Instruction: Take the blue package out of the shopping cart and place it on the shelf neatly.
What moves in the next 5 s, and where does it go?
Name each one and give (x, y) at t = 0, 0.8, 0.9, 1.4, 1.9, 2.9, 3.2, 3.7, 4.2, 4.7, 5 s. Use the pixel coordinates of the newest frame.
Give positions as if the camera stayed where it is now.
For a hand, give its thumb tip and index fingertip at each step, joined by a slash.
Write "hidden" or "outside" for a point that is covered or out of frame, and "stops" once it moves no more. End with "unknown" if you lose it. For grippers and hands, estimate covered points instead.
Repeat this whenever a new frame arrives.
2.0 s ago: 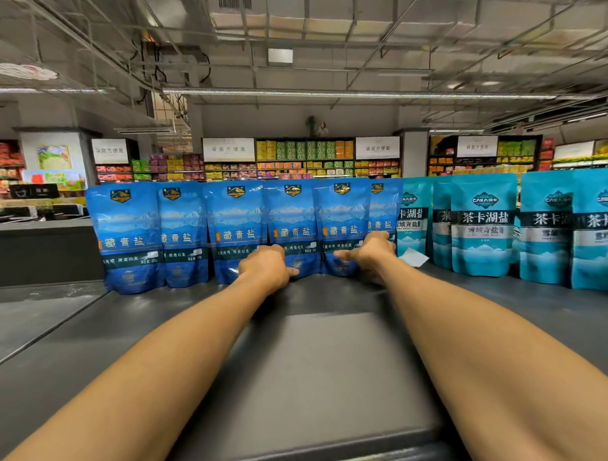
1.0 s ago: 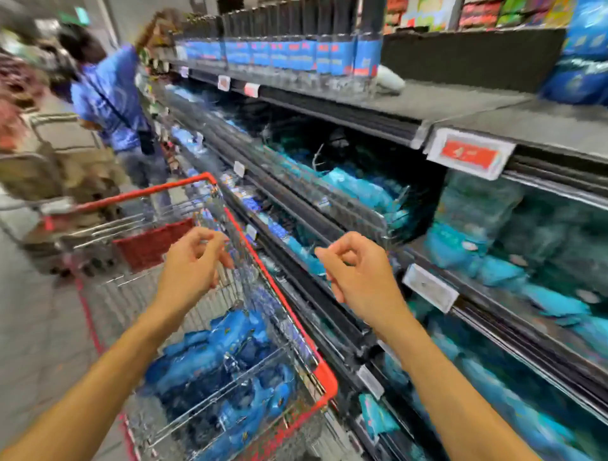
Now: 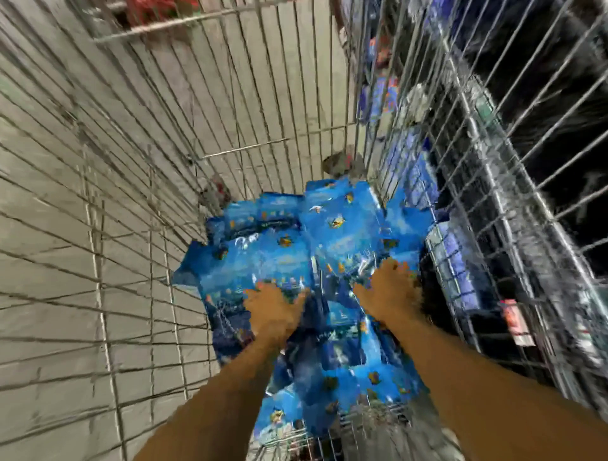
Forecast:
blue salt pouch: (283, 271) (279, 287) (276, 283) hidden hidden hidden hidden hidden hidden hidden hidden
blue salt pouch: (346, 252) (370, 271) (383, 270) hidden hidden hidden hidden hidden hidden hidden hidden
left hand: (304, 289)/(260, 289) (297, 291)/(281, 294) (297, 287)/(286, 290) unknown
right hand: (353, 284)/(392, 267) (353, 276)/(357, 269) (366, 270)/(373, 263) unknown

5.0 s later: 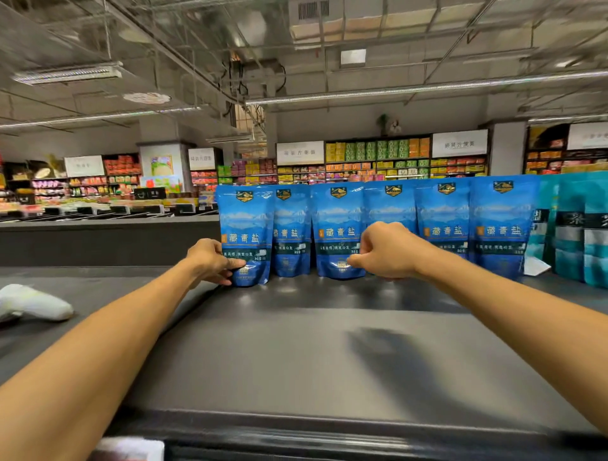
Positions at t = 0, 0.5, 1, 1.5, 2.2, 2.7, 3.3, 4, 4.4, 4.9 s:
left hand: (246, 264)/(234, 259) (185, 273)/(176, 280) unknown
right hand: (349, 257)/(373, 265) (141, 348)/(155, 366) unknown

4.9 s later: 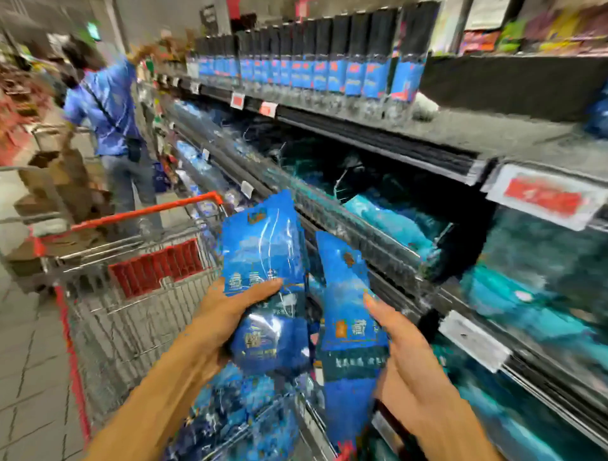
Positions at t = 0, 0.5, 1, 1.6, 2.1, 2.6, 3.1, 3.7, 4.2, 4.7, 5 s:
blue salt pouch: (350, 333) hidden outside outside outside outside stops
blue salt pouch: (266, 283) outside outside outside outside outside outside outside outside outside outside
left hand: (277, 294)/(277, 280) outside outside outside outside outside outside outside outside outside outside

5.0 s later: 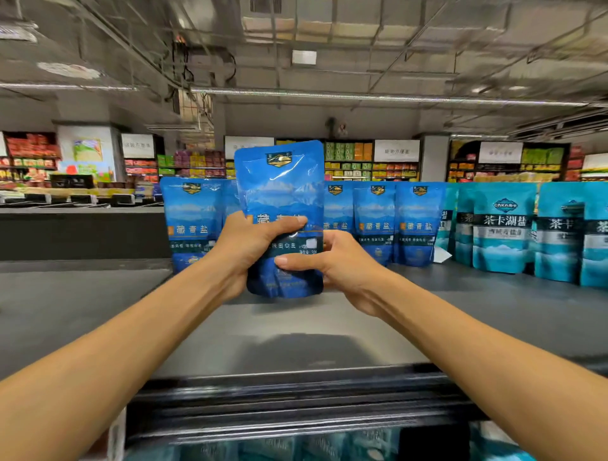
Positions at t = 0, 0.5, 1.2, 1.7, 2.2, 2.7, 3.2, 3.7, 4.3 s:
blue salt pouch: (282, 220) (355, 227) (342, 228) (342, 227) (337, 227) (338, 227) (345, 227) stops
blue salt pouch: (338, 214) (338, 214) (338, 214) (297, 224) (293, 227) (295, 227) (292, 226) (291, 226) (288, 229)
left hand: (305, 220)/(294, 219) (250, 221)/(257, 227) (230, 225)/(242, 226) (308, 266)/(317, 241) (270, 257)/(294, 252) (289, 266)/(303, 246) (275, 261)/(300, 252) (273, 262)/(301, 253) (274, 232)/(268, 235)
right hand: (281, 266)/(280, 250) (351, 251)/(372, 241) (337, 250)/(361, 241) (346, 252)/(359, 249) (345, 253)/(353, 250) (339, 251)/(358, 242) (349, 250)/(364, 243) (348, 251)/(363, 252) (351, 206)/(350, 224)

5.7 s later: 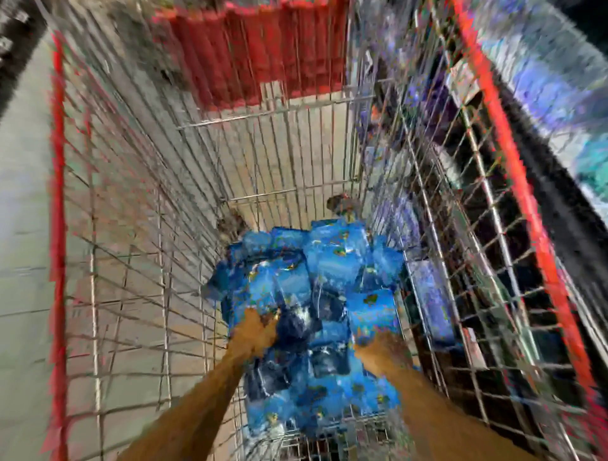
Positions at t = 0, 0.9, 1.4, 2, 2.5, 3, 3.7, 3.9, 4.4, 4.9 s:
blue salt pouch: (261, 295) (261, 295) (281, 297) hidden hidden hidden hidden hidden hidden hidden
blue salt pouch: (373, 323) (362, 330) (355, 311) hidden hidden hidden hidden hidden hidden hidden
left hand: (274, 319)/(266, 325) (293, 308)/(247, 311) (303, 309)/(296, 314) unknown
right hand: (358, 337)/(368, 352) (341, 354)/(371, 344) (345, 322)/(351, 313) unknown

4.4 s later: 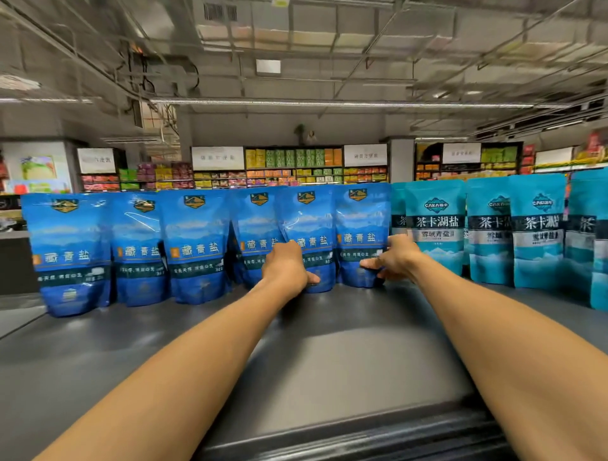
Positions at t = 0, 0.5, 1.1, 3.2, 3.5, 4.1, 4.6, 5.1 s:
left hand: (318, 279)/(297, 272) (314, 274)/(292, 274) (205, 275)/(199, 289) unknown
right hand: (356, 265)/(368, 260) (350, 261)/(366, 255) (308, 238)/(304, 247) unknown

